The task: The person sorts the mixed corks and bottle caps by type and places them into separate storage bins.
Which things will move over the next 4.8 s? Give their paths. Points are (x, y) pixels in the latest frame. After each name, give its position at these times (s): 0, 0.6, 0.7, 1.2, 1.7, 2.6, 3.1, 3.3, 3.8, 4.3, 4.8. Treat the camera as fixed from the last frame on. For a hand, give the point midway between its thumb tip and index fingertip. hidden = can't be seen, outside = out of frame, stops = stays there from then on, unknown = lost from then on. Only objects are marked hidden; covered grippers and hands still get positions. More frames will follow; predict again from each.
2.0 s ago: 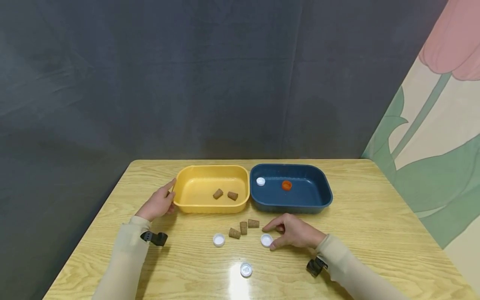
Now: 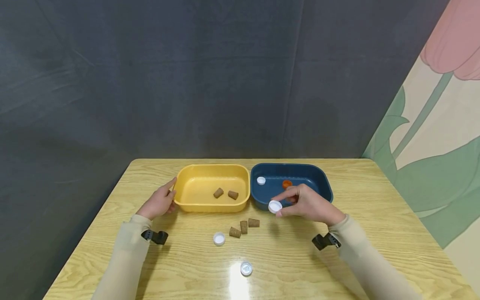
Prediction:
white bottle cap: (275, 206) (282, 184) (281, 180) (281, 174) (283, 174) (278, 185) stops
right hand: (279, 209) (286, 187) (286, 185) (286, 177) (287, 176) (285, 178) (283, 178) (279, 185) (263, 225) (257, 228) (257, 227)

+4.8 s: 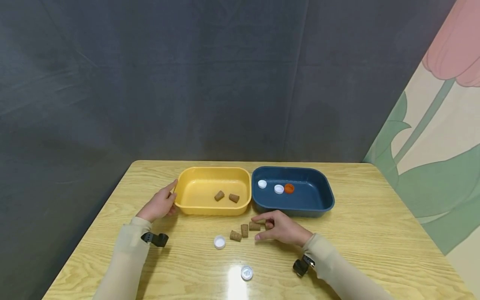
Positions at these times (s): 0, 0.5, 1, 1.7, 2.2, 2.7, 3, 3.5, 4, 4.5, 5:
brown cork: (255, 227) (255, 229) (255, 230) (252, 229) (246, 220) (242, 199) (239, 193) (236, 190) (229, 185) (223, 185) (221, 185)
right hand: (258, 230) (257, 232) (257, 232) (255, 232) (248, 224) (245, 203) (242, 197) (238, 193) (231, 188) (225, 188) (224, 188)

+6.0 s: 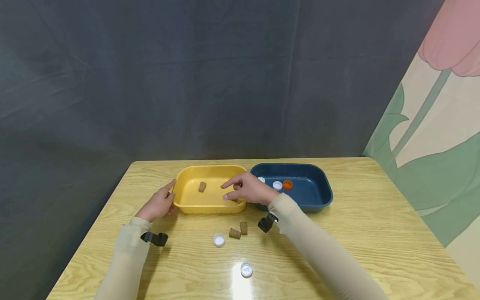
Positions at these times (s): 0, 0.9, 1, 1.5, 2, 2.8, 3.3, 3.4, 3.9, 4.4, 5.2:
brown cork: (244, 227) (244, 227) (244, 227) (245, 227) (248, 220) (249, 223) (246, 225) (244, 222) (240, 207) (237, 190) (227, 177)
right hand: (227, 194) (248, 228) (249, 228) (251, 230) (249, 225) (253, 225) (250, 227) (249, 226) (245, 212) (241, 193) (231, 180)

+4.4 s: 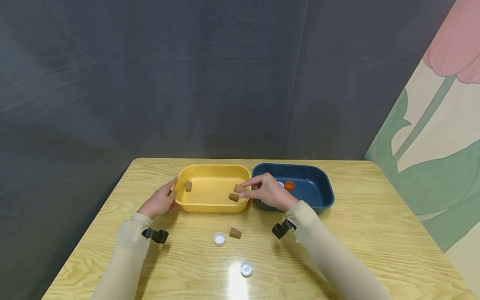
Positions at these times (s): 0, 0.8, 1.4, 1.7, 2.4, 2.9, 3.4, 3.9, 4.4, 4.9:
brown cork: (240, 189) (230, 177) (226, 177) (224, 179) (215, 202) (215, 202) (215, 202) hidden hidden hidden
right hand: (244, 193) (233, 180) (230, 180) (228, 181) (228, 183) (227, 195) (244, 238) (250, 263) (250, 269) (249, 271)

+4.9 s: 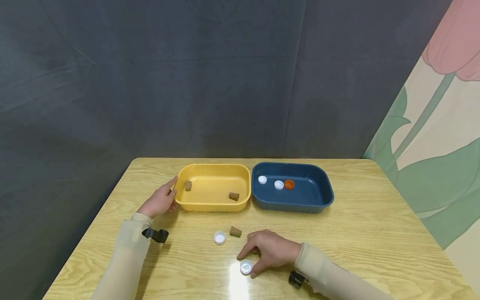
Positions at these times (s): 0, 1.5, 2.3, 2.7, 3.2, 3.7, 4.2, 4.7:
silvery white bottle cap: (246, 268) (255, 241) (278, 191) (279, 175) (280, 169) (282, 172) (283, 173) (279, 183)
right hand: (249, 269) (259, 244) (282, 195) (283, 178) (284, 171) stops

